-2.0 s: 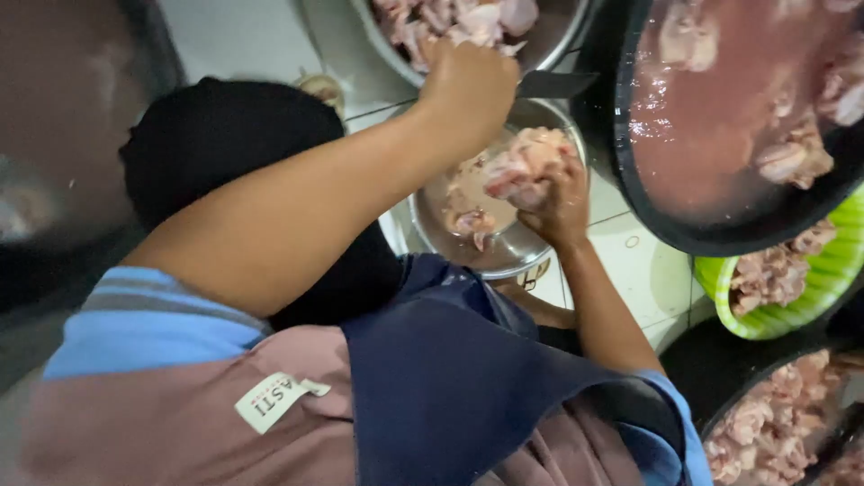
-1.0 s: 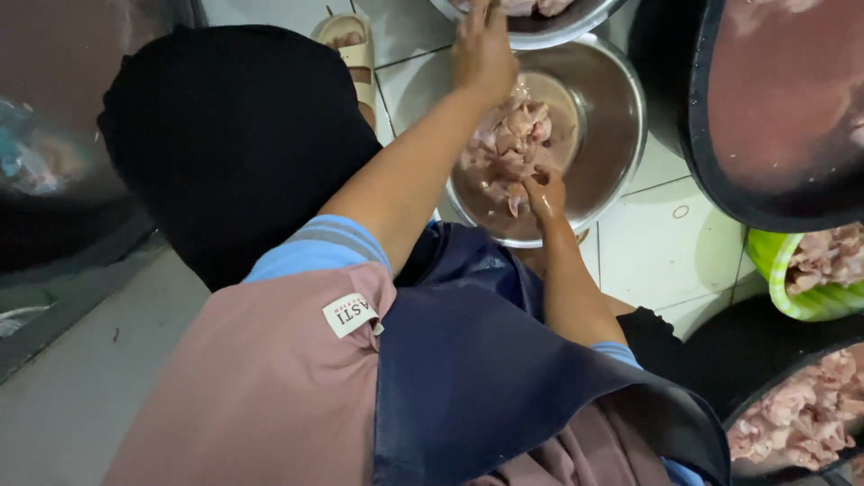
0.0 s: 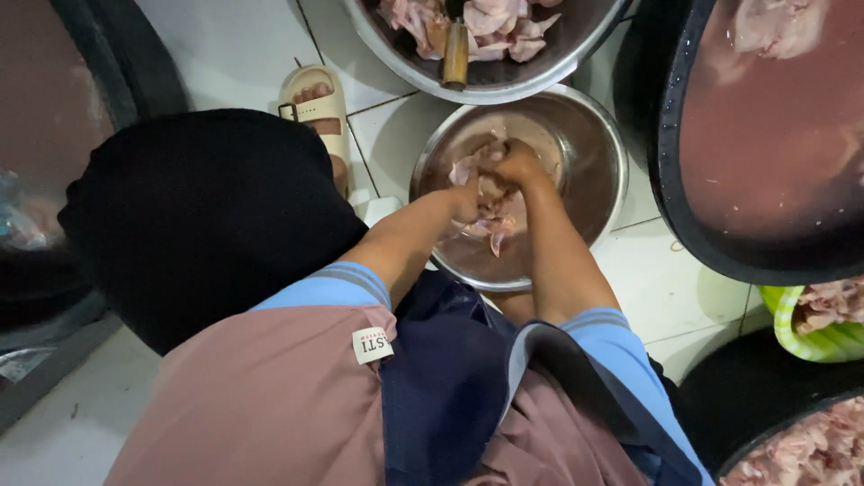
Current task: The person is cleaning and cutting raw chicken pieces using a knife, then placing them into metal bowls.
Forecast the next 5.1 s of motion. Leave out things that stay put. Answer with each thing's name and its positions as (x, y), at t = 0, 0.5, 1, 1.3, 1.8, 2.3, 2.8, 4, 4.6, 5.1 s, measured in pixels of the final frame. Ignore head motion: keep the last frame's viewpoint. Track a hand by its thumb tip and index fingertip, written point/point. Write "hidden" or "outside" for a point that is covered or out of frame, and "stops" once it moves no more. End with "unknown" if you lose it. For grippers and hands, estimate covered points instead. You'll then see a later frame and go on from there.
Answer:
large raw chicken piece: (489, 175) (501, 199) (510, 187) (507, 175) (504, 186) (495, 189) (488, 175) (490, 163) (486, 150) (486, 152)
left hand: (478, 226)/(473, 171) (506, 186)/(504, 170) (516, 168)/(506, 162) (476, 182)/(474, 182) (483, 188)/(475, 168) (483, 204)/(493, 163) (489, 205)/(487, 154) (494, 186)/(476, 166) (503, 165)/(487, 153) (509, 174)/(479, 158)
right hand: (471, 173)/(497, 151) (495, 197)/(504, 191) (508, 175)/(521, 173) (545, 135)/(560, 138) (525, 155)/(544, 158) (482, 183)/(497, 173) (510, 152)/(520, 167) (479, 187)/(523, 151) (468, 197)/(504, 147) (481, 186)/(503, 145)

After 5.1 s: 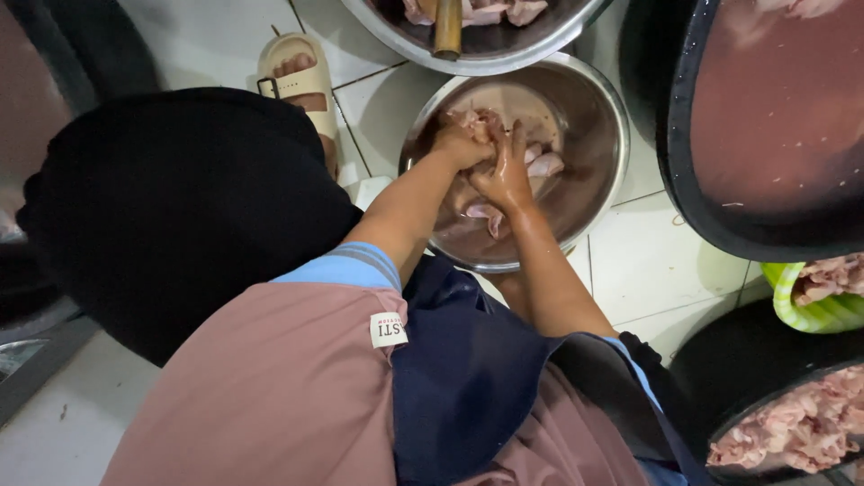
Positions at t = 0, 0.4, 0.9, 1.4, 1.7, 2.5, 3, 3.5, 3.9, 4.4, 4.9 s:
large raw chicken piece: (475, 130) (485, 132) (477, 140) (495, 140) (539, 159) (561, 246) (540, 242) (523, 229) (507, 180) (526, 189) (531, 218)
left hand: (500, 153)/(468, 135) (500, 152)/(476, 124) (483, 161)/(455, 119) (492, 160)/(480, 140) (528, 177)/(515, 127) (524, 251)/(537, 192) (541, 269)/(546, 190) (536, 249)/(523, 175) (481, 200)/(494, 210) (525, 199)/(521, 155) (545, 229)/(528, 193)
right hand: (470, 167)/(493, 122) (465, 176)/(514, 119) (531, 156)/(552, 135) (487, 173)/(526, 137) (500, 202)/(569, 169) (503, 300)/(594, 281) (494, 283)/(561, 257) (484, 266)/(541, 248) (516, 226)/(566, 201) (585, 191)/(584, 169) (532, 242)/(547, 220)

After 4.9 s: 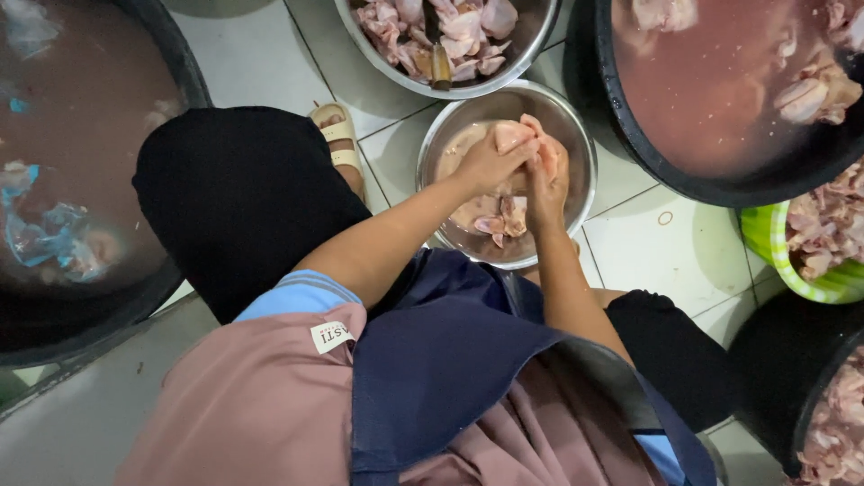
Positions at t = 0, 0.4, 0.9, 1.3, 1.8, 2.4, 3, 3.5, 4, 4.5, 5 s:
large raw chicken piece: (524, 146) (528, 155) (518, 169) (517, 167) (516, 147) (520, 157) (523, 164) (528, 168) (534, 164) (543, 167) (522, 182)
left hand: (536, 152)/(518, 145) (522, 126)/(515, 137) (520, 157)/(511, 146) (525, 150)/(506, 143) (527, 141)/(502, 121) (523, 140)/(504, 132) (513, 149)/(504, 169) (489, 201)/(486, 184) (538, 170)/(531, 158) (541, 161)/(534, 146) (500, 143)/(488, 136)
right hand: (528, 149)/(535, 136) (555, 143)/(537, 118) (558, 161)/(525, 162) (556, 178)/(532, 185) (562, 138)/(542, 126) (539, 159)/(539, 151) (566, 156)/(578, 152) (539, 179)/(563, 166) (561, 153)/(557, 147) (590, 150)/(558, 161) (541, 165)/(545, 168)

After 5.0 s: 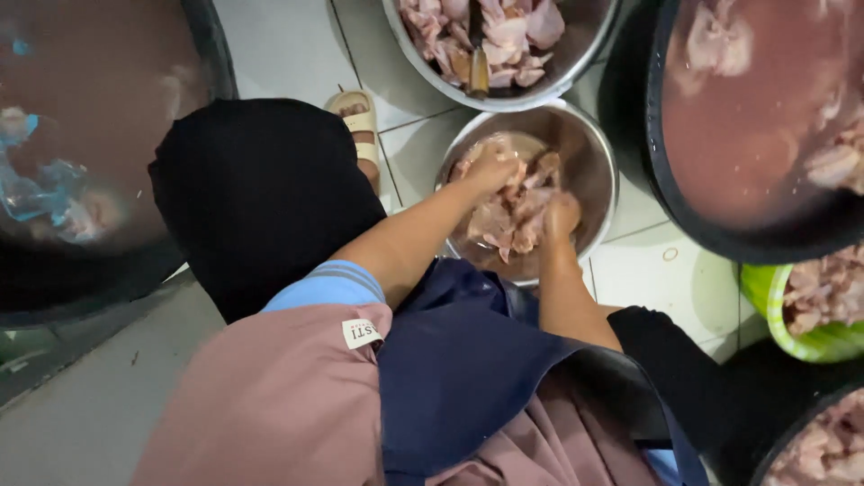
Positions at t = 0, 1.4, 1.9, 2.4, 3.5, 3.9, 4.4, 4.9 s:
knife with wooden handle: (477, 47) (722, 233) (808, 268) (788, 211) (632, 296) (608, 257) (699, 203) (650, 235)
large raw chicken piece: (535, 200) (522, 229) stops
reddish raw chicken chunk: (463, 170) (463, 170) (463, 170) (457, 191) (603, 207) (585, 190) (572, 202) (563, 180)
small raw chicken chunk: (502, 154) (538, 110) hidden hidden hidden hidden hidden hidden
left hand: (523, 166)/(511, 155) (531, 91)/(545, 90) (541, 124)/(502, 126) (471, 212)/(466, 200) (585, 224)/(593, 172) (577, 210)/(578, 169) (571, 196)/(557, 172) (548, 171)/(548, 154)
right hand: (557, 187)/(560, 190) (672, 237)/(685, 233) (762, 280)/(770, 250) (725, 247)/(742, 229) (610, 243)/(621, 198) (592, 220)/(601, 186) (702, 157)/(720, 139) (644, 192)/(648, 167)

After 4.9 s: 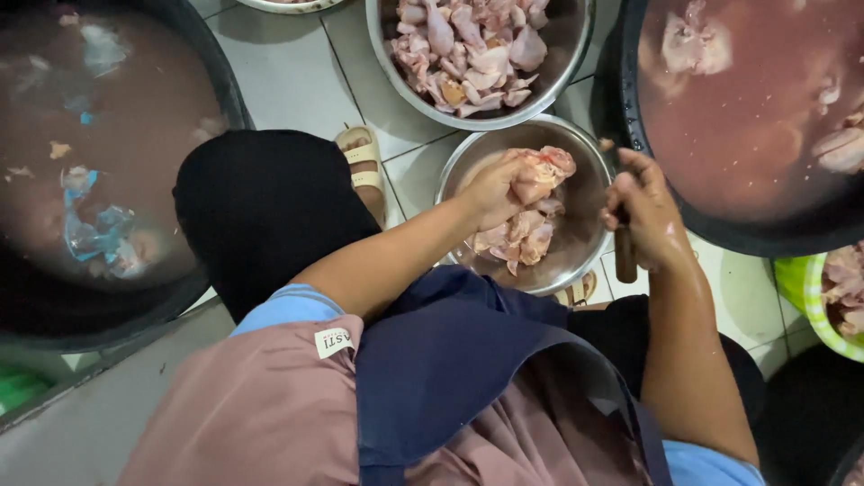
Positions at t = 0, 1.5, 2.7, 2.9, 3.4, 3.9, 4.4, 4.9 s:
knife with wooden handle: (618, 209) (614, 228) (623, 192) (634, 199) (689, 208) (706, 209) (694, 232) (703, 235)
raw chicken drumstick: (549, 181) (549, 181) (549, 181) (549, 181) (560, 178) (553, 174) (519, 74) hidden
left hand: (535, 170)/(535, 156) (543, 185)/(542, 181) unknown
right hand: (622, 177)/(625, 154) (601, 198)/(595, 168) (608, 200)/(622, 190) (627, 208)/(640, 183) (676, 212)/(694, 183) (693, 218)/(710, 191) (685, 242)/(695, 216) (693, 240)/(704, 216)

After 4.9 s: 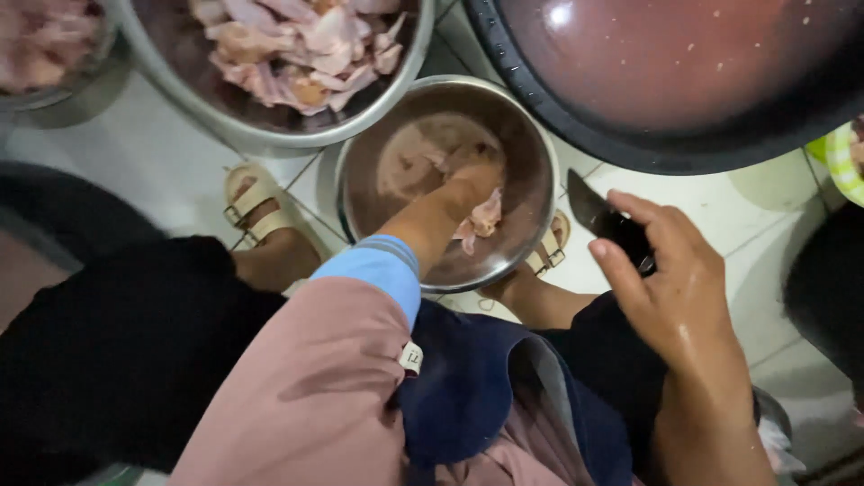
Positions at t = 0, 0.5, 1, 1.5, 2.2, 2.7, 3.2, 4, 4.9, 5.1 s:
knife with wooden handle: (616, 229) (623, 216) (611, 209) (596, 202) (508, 262) (493, 231) (470, 248) (456, 234) (520, 201) (522, 206)
small pale chicken piece: (483, 169) (441, 105) hidden hidden hidden hidden hidden hidden hidden hidden
raw chicken wing: hidden (446, 166) (446, 166) (438, 167) (421, 296) (423, 271) (406, 260) (393, 252) (403, 207) (407, 209)
left hand: (492, 178)/(497, 169) (441, 120)/(450, 94) (455, 136)/(449, 139) (437, 165)/(442, 170) (434, 215)/(418, 171) (444, 200)/(437, 173) (437, 209)/(438, 194) (428, 195)/(433, 183) (421, 154)/(432, 146) (423, 160)/(433, 141)
right hand: (602, 243)/(615, 199) (612, 232)/(623, 187) (600, 230)/(612, 183) (585, 221)/(595, 180) (508, 237)/(487, 185) (500, 198)/(465, 170) (459, 223)/(458, 173) (438, 211)/(443, 173) (517, 166)/(515, 154) (523, 175)/(526, 155)

